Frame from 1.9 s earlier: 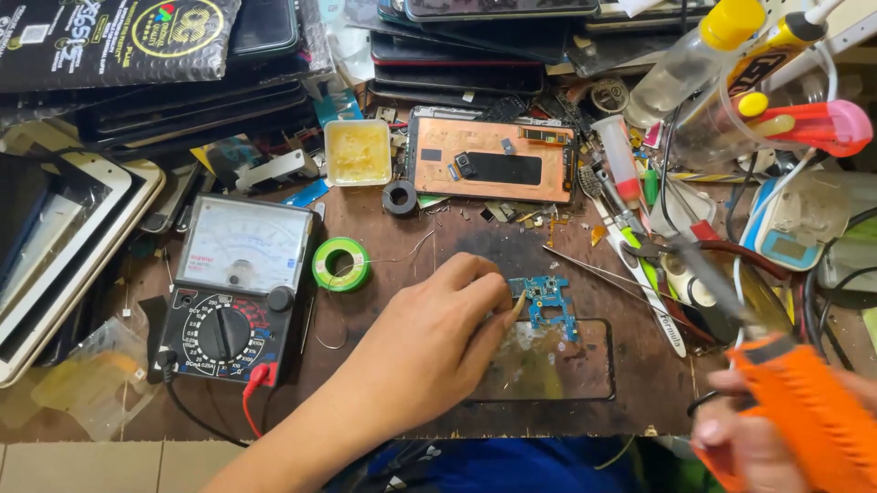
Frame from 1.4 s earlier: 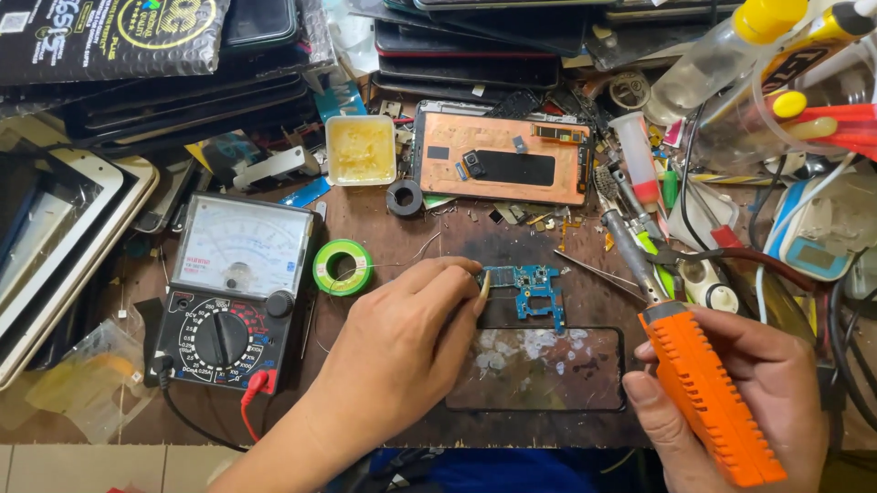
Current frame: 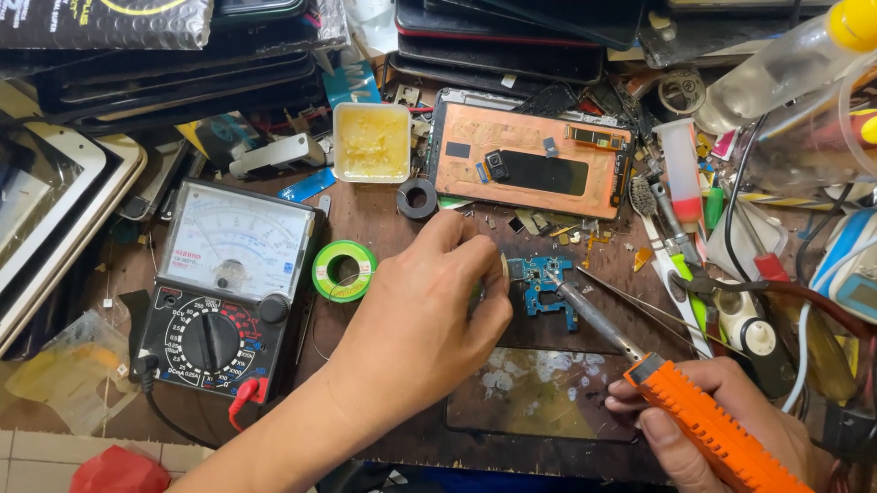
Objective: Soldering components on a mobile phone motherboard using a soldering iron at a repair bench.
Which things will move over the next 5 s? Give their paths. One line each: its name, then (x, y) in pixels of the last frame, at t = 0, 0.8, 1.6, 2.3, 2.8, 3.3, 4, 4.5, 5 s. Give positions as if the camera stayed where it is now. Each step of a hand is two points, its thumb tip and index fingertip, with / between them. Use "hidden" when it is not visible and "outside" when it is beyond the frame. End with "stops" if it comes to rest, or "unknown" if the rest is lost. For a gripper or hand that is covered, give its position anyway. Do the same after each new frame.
orange soldering iron: (667, 388) (683, 385) (669, 381) (666, 381) (662, 382) (656, 385) (653, 384) (653, 388) (671, 366)
small tweezers with yellowish grip: (477, 293) hidden hidden hidden (521, 282) stops
left hand: (496, 285)/(485, 286) (479, 302)/(514, 263) (505, 324)/(520, 285) (506, 329)/(518, 286) (500, 326)/(515, 284) (500, 326)/(515, 284) (498, 322)/(515, 284) stops
right hand: (650, 413)/(638, 378) (661, 413)/(636, 404) (655, 401)/(651, 375) (648, 395)/(645, 378) (640, 394)/(638, 380) (636, 397)/(637, 385) (628, 395)/(629, 390) (627, 401)/(626, 396) (653, 385)/(640, 381)

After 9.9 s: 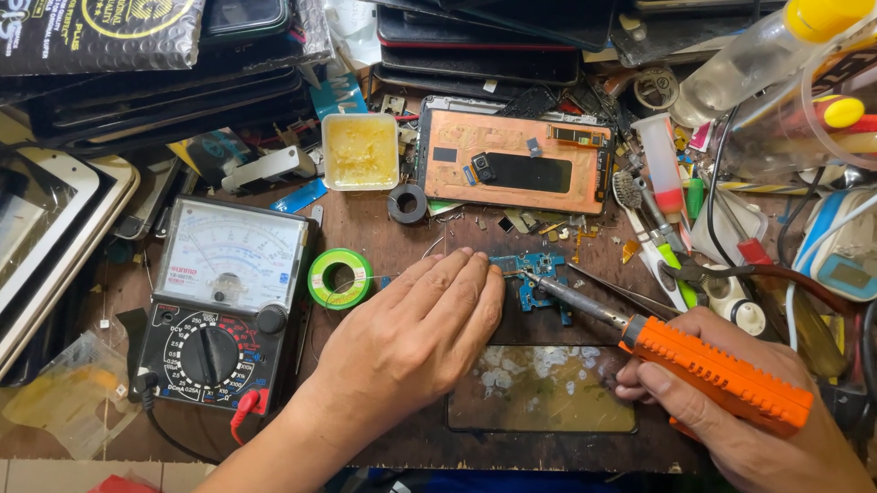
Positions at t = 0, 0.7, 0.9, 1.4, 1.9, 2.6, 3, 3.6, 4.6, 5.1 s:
orange soldering iron: (662, 345) (662, 346) (662, 345) (685, 341) (662, 347) stops
left hand: (481, 304)/(497, 274) (481, 302)/(496, 275) (484, 302)/(496, 276) (482, 300)/(495, 276) (481, 301)/(494, 276) (478, 300)/(494, 276) (476, 300)/(493, 277) (477, 295)/(489, 287) (477, 299)/(488, 284) (474, 288)/(489, 267)
right hand: (646, 366)/(632, 359) (645, 366)/(631, 362) (645, 365)/(631, 363) (666, 364)/(645, 360) (647, 369)/(631, 360) stops

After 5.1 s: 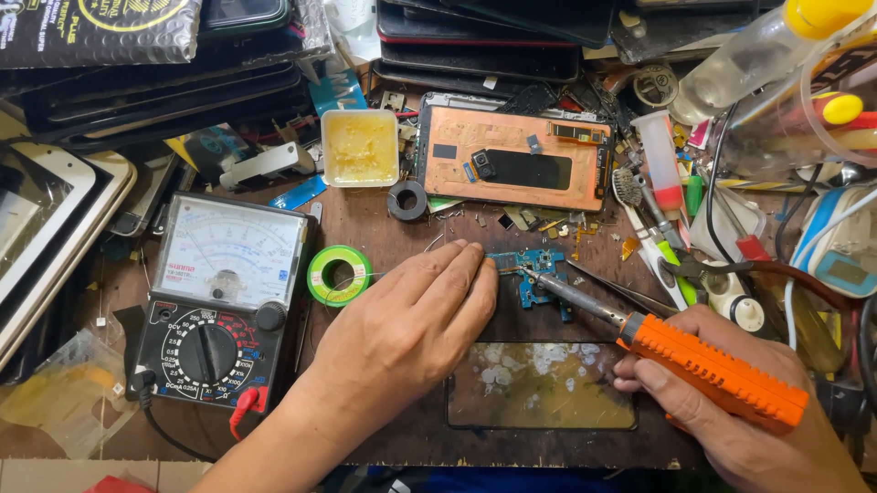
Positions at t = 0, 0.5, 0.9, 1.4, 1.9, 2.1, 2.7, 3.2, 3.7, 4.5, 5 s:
orange soldering iron: (658, 341) (657, 341) (656, 341) (657, 341) (658, 341) (660, 342) (692, 346) (695, 355) (619, 368) (582, 361) (583, 359)
blue phone motherboard: (521, 268) (520, 267) (520, 268) (519, 268) (519, 268) (519, 267) (520, 299) (469, 269) (454, 270) (444, 257) (441, 257)
small tweezers with yellowish grip: (504, 271) (504, 271) (503, 271) (503, 270) (502, 272) (503, 271) hidden hidden (456, 298) (435, 284) (434, 284)
left hand: (476, 284)/(491, 262) (474, 284)/(489, 261) (474, 284)/(488, 263) (474, 286)/(489, 266) (472, 286)/(488, 265) (473, 286)/(488, 264) (488, 322)/(497, 290) (438, 314)/(463, 276) (449, 317)/(443, 286) (422, 314)/(433, 295) (423, 310)/(432, 295)
right hand: (642, 361)/(626, 358) (642, 363)/(624, 363) (641, 361)/(622, 364) (641, 363)/(627, 362) (642, 363)/(628, 359) (648, 364)/(637, 358) (677, 365)/(654, 367) (674, 376)/(656, 368) (599, 393)/(610, 364) (567, 377)/(575, 360) (569, 374)/(578, 362)

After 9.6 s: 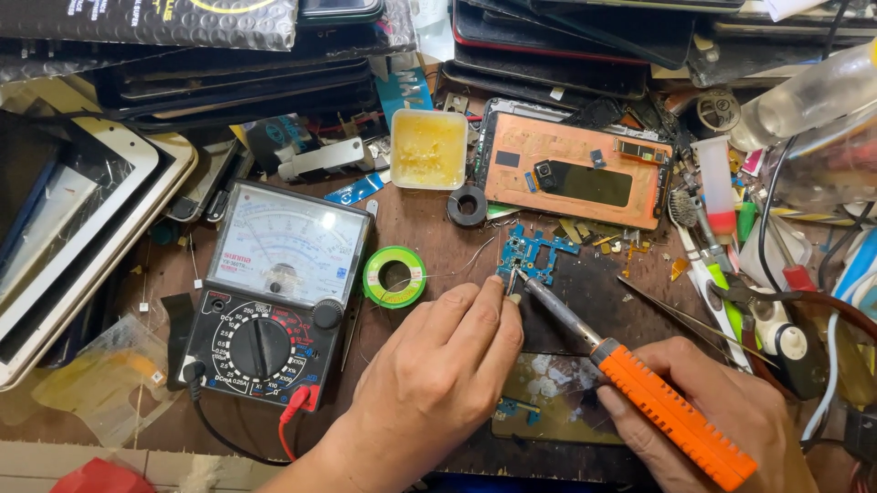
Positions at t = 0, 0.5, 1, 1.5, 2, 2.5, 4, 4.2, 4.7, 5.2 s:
orange soldering iron: (623, 370) (628, 371) (628, 371) (627, 370) (626, 371) (628, 370) (718, 319) (705, 329) (690, 313) (669, 318)
right hand: (611, 395)/(619, 379) (612, 392)/(619, 380) (612, 392)/(622, 381) (612, 393)/(621, 379) (611, 393)/(620, 381) (612, 391)/(621, 380) (732, 334)/(674, 376) (731, 357)/(673, 376) (717, 324)/(666, 353) (675, 334)/(638, 334)

